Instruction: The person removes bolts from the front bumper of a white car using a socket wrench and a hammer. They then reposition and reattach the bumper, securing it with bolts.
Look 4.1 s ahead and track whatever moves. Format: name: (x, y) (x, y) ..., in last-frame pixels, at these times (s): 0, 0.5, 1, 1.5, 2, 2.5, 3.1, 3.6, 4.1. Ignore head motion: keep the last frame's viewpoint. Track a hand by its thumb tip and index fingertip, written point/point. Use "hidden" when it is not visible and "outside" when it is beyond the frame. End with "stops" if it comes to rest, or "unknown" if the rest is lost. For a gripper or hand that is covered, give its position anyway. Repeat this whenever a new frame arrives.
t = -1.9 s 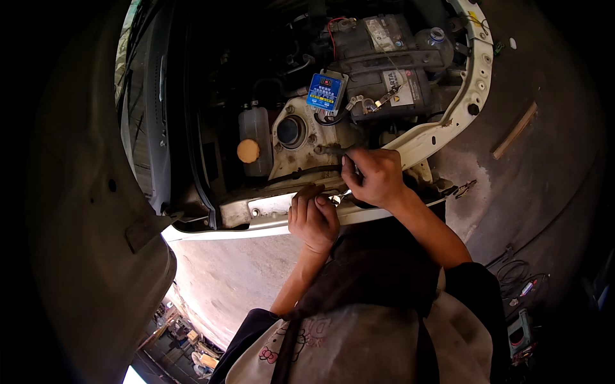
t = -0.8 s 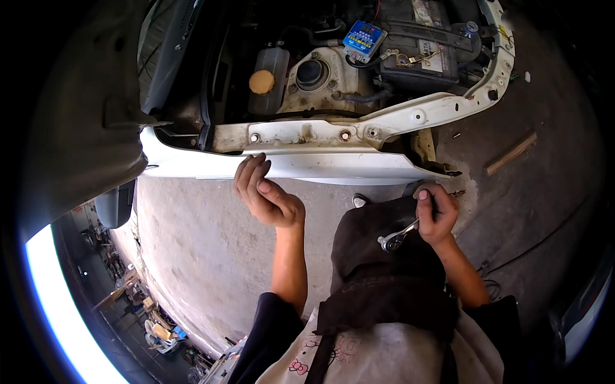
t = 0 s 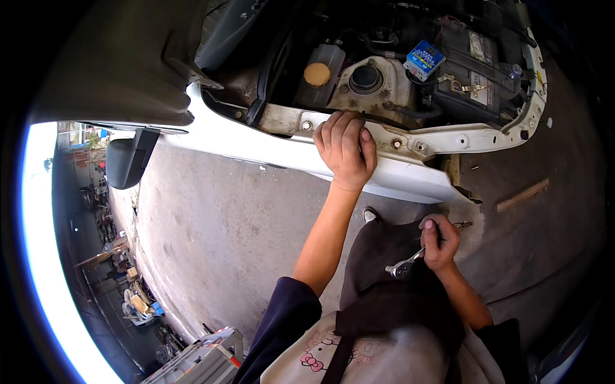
chrome ratchet socket wrench: (413, 259) (416, 245) (450, 242) (347, 94) (332, 101) (326, 105) (328, 104) (338, 104) hidden
left hand: (360, 112)/(356, 106) (385, 177)/(389, 167) (366, 133)/(370, 127) (374, 131)/(371, 128) (376, 134)/(373, 130) (313, 107)/(309, 102) stops
right hand: (428, 219)/(424, 226) (433, 213)/(425, 222) (471, 217)/(460, 225) (350, 98)/(361, 97) (331, 102)/(334, 92) (327, 107)/(339, 99) (338, 107)/(329, 99) (332, 99)/(333, 96) (344, 128)/(346, 121)

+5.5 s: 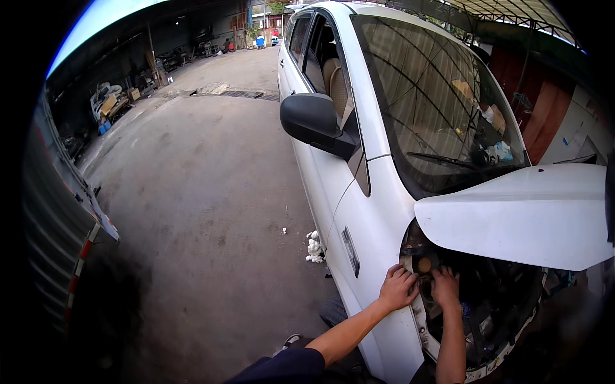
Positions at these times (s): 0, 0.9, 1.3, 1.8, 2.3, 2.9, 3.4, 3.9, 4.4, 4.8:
chrome ratchet socket wrench: hidden hidden hidden hidden hidden hidden (445, 324) (437, 336) (433, 333) (441, 328)
left hand: (416, 284)/(417, 275) (418, 282)/(417, 276) (413, 281)/(414, 275) (416, 281)/(415, 277) (416, 278)/(413, 275) (423, 281)/(419, 275) (421, 282)/(419, 278) (417, 278)/(419, 276) (427, 289)/(425, 285) (437, 334)/(432, 327)
right hand: (431, 285)/(433, 278) (425, 270)/(428, 278) (424, 280)/(422, 290) (419, 271)/(423, 276) (424, 267)/(426, 277) (430, 267)/(432, 276) (456, 320)/(440, 327) (439, 332)/(430, 341) (434, 331)/(436, 332) (439, 328)/(441, 330)

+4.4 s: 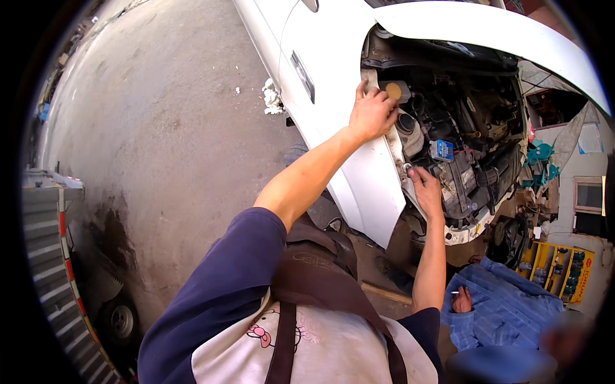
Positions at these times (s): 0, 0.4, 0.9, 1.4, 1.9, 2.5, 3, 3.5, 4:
chrome ratchet socket wrench: (410, 171) (418, 167) (420, 160) (417, 165) (410, 155) (402, 165) (403, 147) (402, 165) (402, 149)
left hand: (397, 112)/(394, 109) (416, 171)/(408, 163) (414, 166)/(412, 159) (410, 169)/(410, 159) (406, 156)/(407, 150) (404, 148)/(405, 144) (400, 156)/(403, 151) stops
right hand: (411, 168)/(413, 171) (417, 167)/(419, 169) (421, 157)/(420, 166) (421, 158)/(419, 169) (417, 150)/(414, 164) (410, 169)/(406, 176) (409, 138)/(410, 147) (418, 163)/(412, 173) (406, 146)/(409, 152)

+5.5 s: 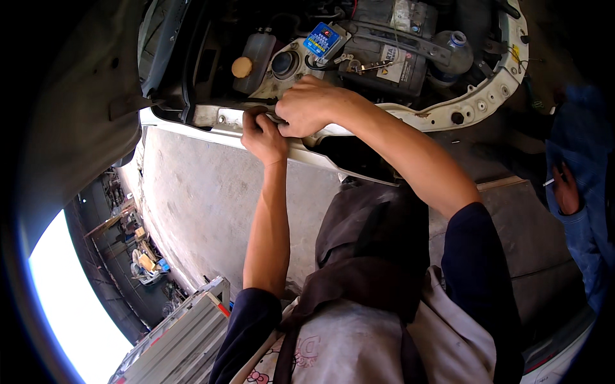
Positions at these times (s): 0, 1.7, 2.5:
chrome ratchet socket wrench: (276, 119) (275, 112) (241, 19)
left hand: (258, 113)/(264, 110) (260, 107)/(266, 108) (276, 106)/(278, 109)
right hand: (289, 125)/(301, 115) (293, 120)/(298, 117) (240, 26)/(245, 34)

